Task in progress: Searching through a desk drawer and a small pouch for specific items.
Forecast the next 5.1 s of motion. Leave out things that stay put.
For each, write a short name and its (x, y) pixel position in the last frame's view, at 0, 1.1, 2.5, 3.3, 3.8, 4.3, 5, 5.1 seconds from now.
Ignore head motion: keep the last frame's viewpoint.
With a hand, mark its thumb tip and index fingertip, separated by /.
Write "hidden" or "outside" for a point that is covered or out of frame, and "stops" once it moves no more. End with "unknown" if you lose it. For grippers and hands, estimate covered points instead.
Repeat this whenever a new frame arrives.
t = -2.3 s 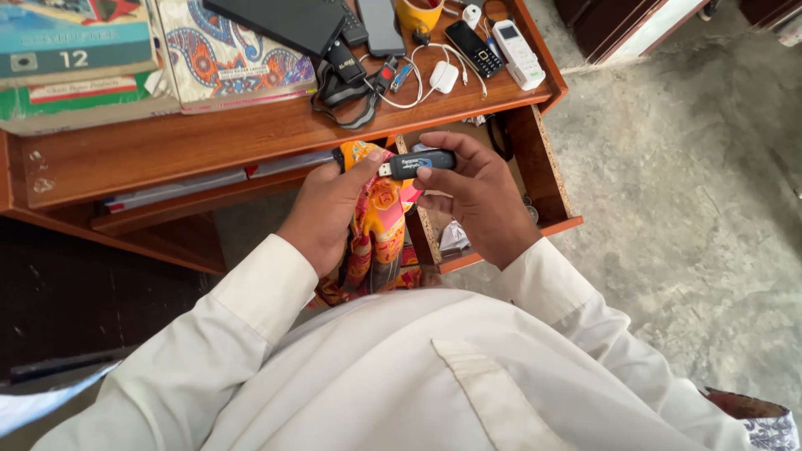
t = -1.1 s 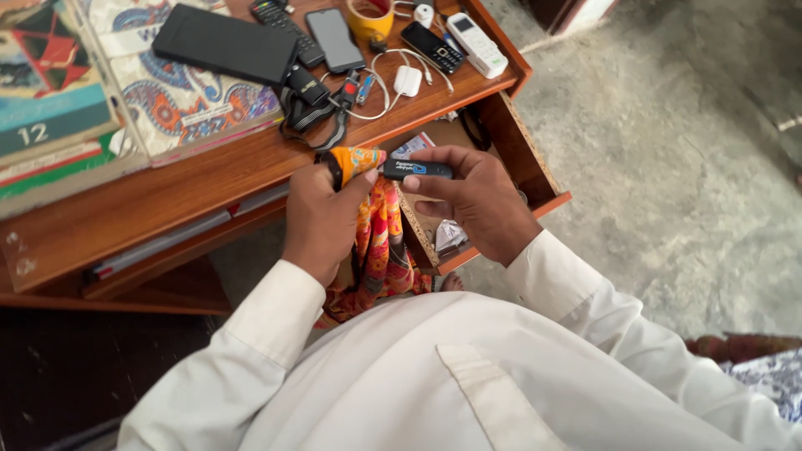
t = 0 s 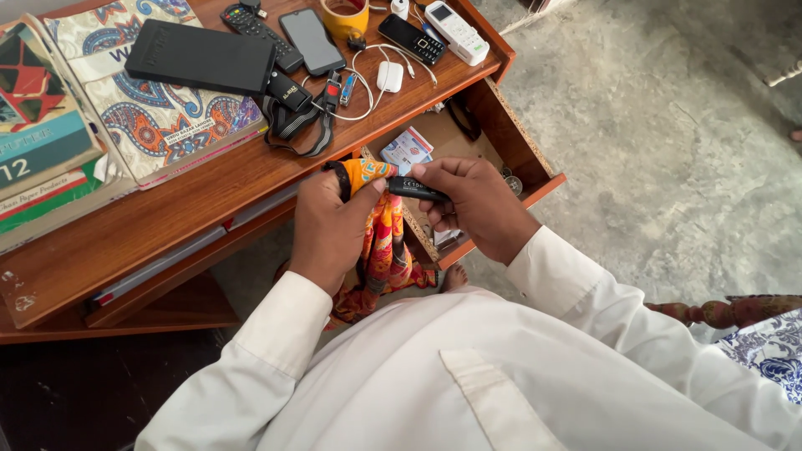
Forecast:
black USB modem stick: (416, 189) (415, 213) (462, 227) (479, 224) (481, 223) (485, 217) (476, 221) (474, 222)
orange and red patterned cloth: (382, 234) (384, 235) (436, 244) (449, 235) stops
left hand: (382, 181)/(386, 186) (385, 183)/(384, 191) (453, 196)/(452, 222) (471, 189)/(473, 203) (472, 190)/(476, 204) (472, 191)/(477, 211) (459, 185)/(470, 200) (456, 182)/(467, 199)
right hand: (420, 168)/(421, 192) (409, 209)/(404, 201) (469, 223)/(459, 219) (483, 219)/(477, 216) (484, 220)/(485, 217) (491, 214)/(490, 217) (478, 220)/(471, 210) (477, 220)/(471, 211)

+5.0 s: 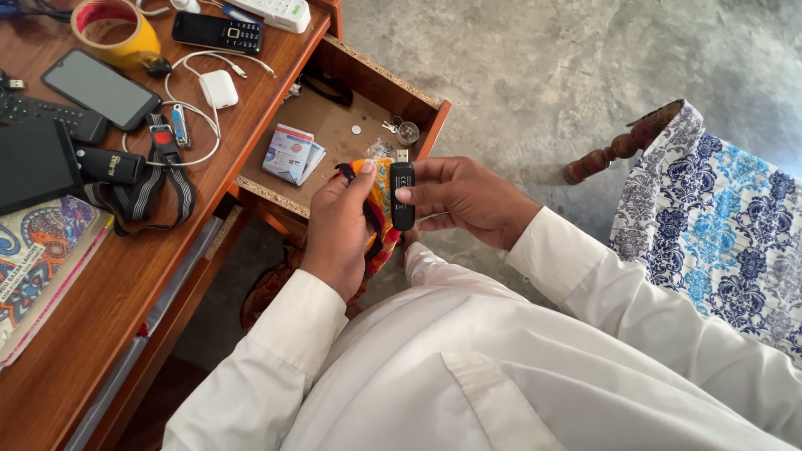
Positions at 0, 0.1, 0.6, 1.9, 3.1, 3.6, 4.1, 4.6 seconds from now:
black USB modem stick: (402, 193) (401, 195) (398, 186) (382, 193) (387, 106) (398, 109) (413, 130) (407, 123)
orange and red patterned cloth: (380, 219) (380, 216) (376, 217) (372, 232) (401, 189) (390, 136) (403, 127) (400, 136)
left hand: (365, 165)/(385, 173) (361, 164)/(381, 174) (358, 162)/(378, 169) (349, 171)/(374, 177) (392, 157)/(395, 206) (415, 133)/(412, 157) (438, 139)/(423, 139) (410, 127)/(401, 146)
right hand: (403, 193)/(392, 182) (402, 194)/(392, 183) (401, 186)/(393, 182) (390, 181)/(396, 184) (391, 85)/(402, 92) (406, 99)/(383, 98) (410, 82)/(388, 100) (409, 81)/(406, 94)

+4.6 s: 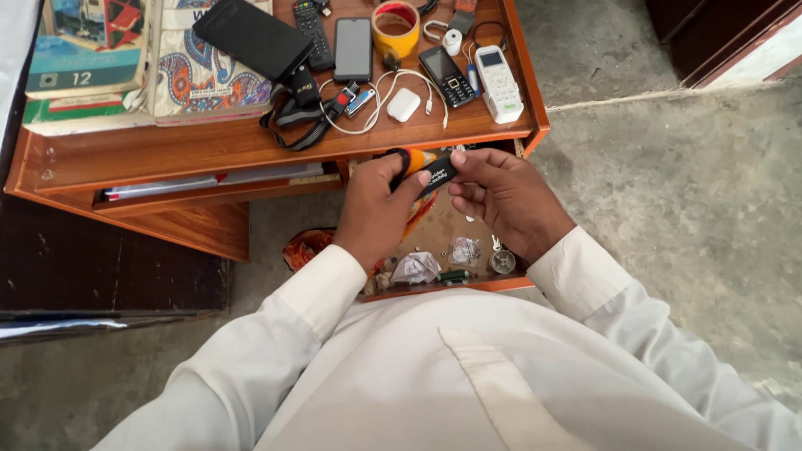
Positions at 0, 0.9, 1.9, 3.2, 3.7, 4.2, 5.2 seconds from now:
black USB modem stick: (435, 175) (406, 189) (434, 166) (419, 216) (416, 215) (436, 184) (412, 188)
orange and red patterned cloth: (417, 175) (405, 204) (395, 194) (397, 252) (393, 251) (403, 244) (396, 233)
left hand: (427, 176)/(415, 183) (356, 136)/(408, 145) (389, 182)/(404, 161) (418, 188)/(430, 217) (416, 194)/(431, 210) (420, 205)/(432, 218) (392, 184)/(413, 193)
right hand: (465, 154)/(461, 162) (434, 165)/(441, 173) (464, 143)/(469, 149) (432, 178)/(433, 189) (433, 177)/(430, 186) (453, 154)/(454, 161) (441, 166)/(427, 159)

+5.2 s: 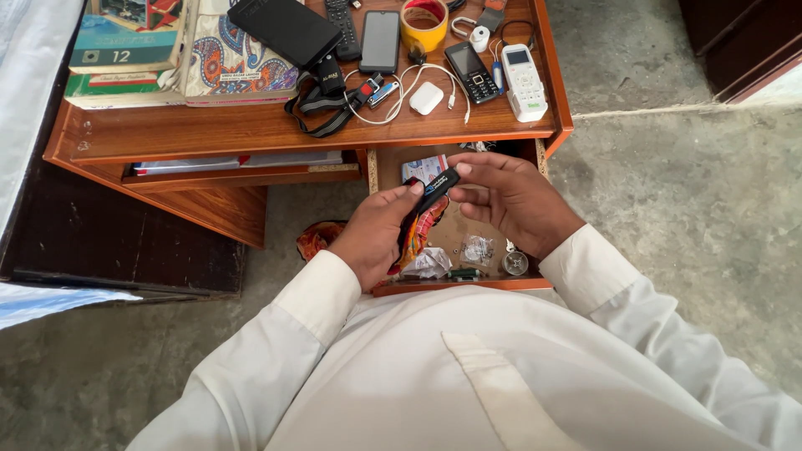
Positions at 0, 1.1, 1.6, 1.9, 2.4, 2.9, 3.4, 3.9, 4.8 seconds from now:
black USB modem stick: (437, 189) (435, 217) (433, 229) (425, 199) (437, 187) (446, 175) (452, 169) (444, 182) (440, 195)
orange and red patterned cloth: (417, 233) (422, 237) (413, 233) (409, 219) (413, 218) (413, 222) (415, 222) (417, 217) (414, 207)
left hand: (416, 185)/(437, 194) (432, 196)/(446, 210) (435, 200)/(442, 204) (404, 181)/(407, 182) (408, 183)/(410, 188) (413, 190)/(413, 194) (416, 187)/(419, 190) (425, 194)/(432, 195) (416, 187)/(423, 191)
right hand: (468, 169)/(453, 161) (462, 173)/(460, 180) (447, 182)/(452, 196) (436, 213)/(443, 205) (456, 181)/(450, 178) (463, 172)/(460, 155) (466, 166)/(468, 162) (450, 180)/(450, 170) (447, 201)/(432, 183)

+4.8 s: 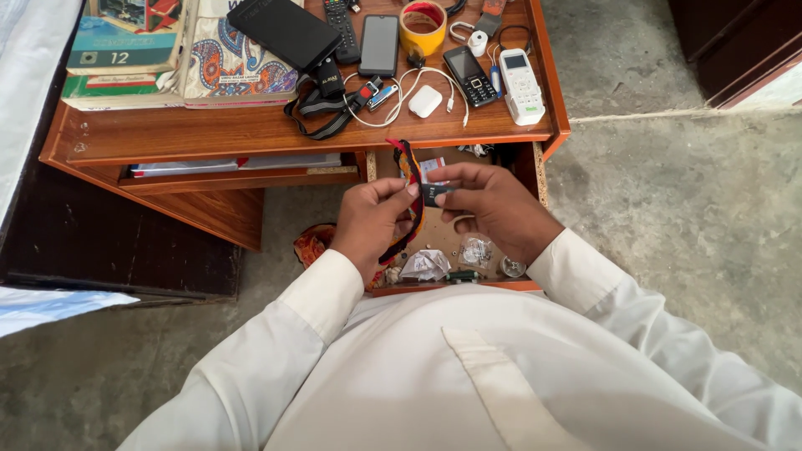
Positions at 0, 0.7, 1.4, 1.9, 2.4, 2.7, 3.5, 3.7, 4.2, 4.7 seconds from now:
black USB modem stick: (437, 195) (445, 187) (441, 194) (455, 179) (457, 197) (454, 203) (452, 191) (468, 181) (461, 191) (466, 193)
orange and red patterned cloth: (411, 207) (421, 218) (419, 232) (421, 215) (413, 203) (423, 200) (422, 192) (420, 190) (433, 193) (439, 196)
left hand: (413, 187)/(420, 191) (417, 194)/(421, 202) (422, 185)/(438, 211) (427, 195)/(436, 213) (412, 181)/(421, 189) (417, 180)/(426, 181) (418, 189)/(421, 187) (413, 184)/(415, 179) (435, 194)/(434, 188) (431, 187)/(437, 180)
right hand: (443, 201)/(429, 183) (447, 193)/(445, 175) (438, 206)/(435, 191) (464, 174)/(459, 167) (460, 189)/(456, 172) (456, 201)/(448, 191) (464, 183)/(456, 179) (478, 173)/(469, 173) (470, 179)/(461, 180) (475, 178)/(468, 180)

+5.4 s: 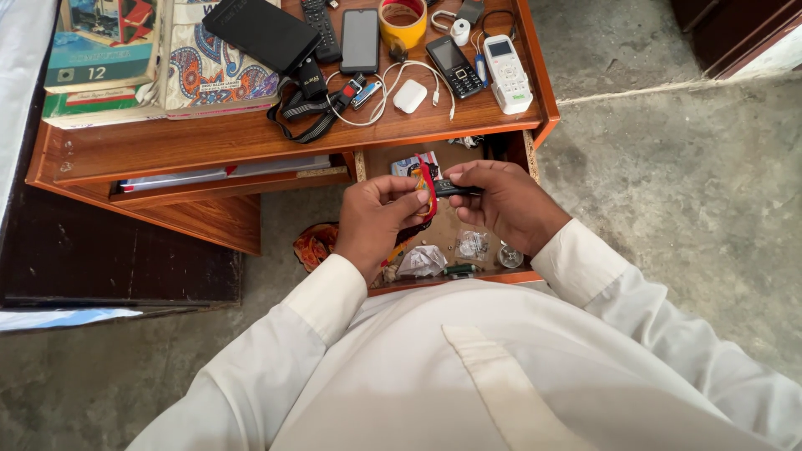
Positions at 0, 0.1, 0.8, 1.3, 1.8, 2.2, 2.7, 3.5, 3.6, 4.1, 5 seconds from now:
black USB modem stick: (454, 188) (456, 188) (455, 187) (450, 160) (447, 161) (494, 154) (486, 227) (489, 240) (489, 242) (492, 255) hidden
orange and red patterned cloth: (426, 197) (430, 197) (427, 206) (403, 196) (401, 199) (392, 207) (389, 222) (385, 228) (385, 228) (380, 231) (326, 222)
left hand: (424, 194)/(423, 188) (422, 194)/(424, 186) (414, 194)/(418, 192) (390, 183)/(392, 184) (388, 186)/(389, 188) (382, 197)/(381, 200) (379, 212)/(379, 214) (372, 209)/(377, 210) (375, 211)/(382, 210) (361, 210)/(375, 215) (312, 186)/(356, 195)
right hand: (463, 178)/(452, 177) (463, 178)/(452, 176) (463, 174)/(452, 173) (469, 167)/(455, 146) (474, 159)/(448, 149) (516, 151)/(497, 166) (492, 227)/(490, 229) (485, 242)/(485, 241) (462, 238)/(460, 235) (398, 201)/(388, 200) (314, 188)/(308, 196)

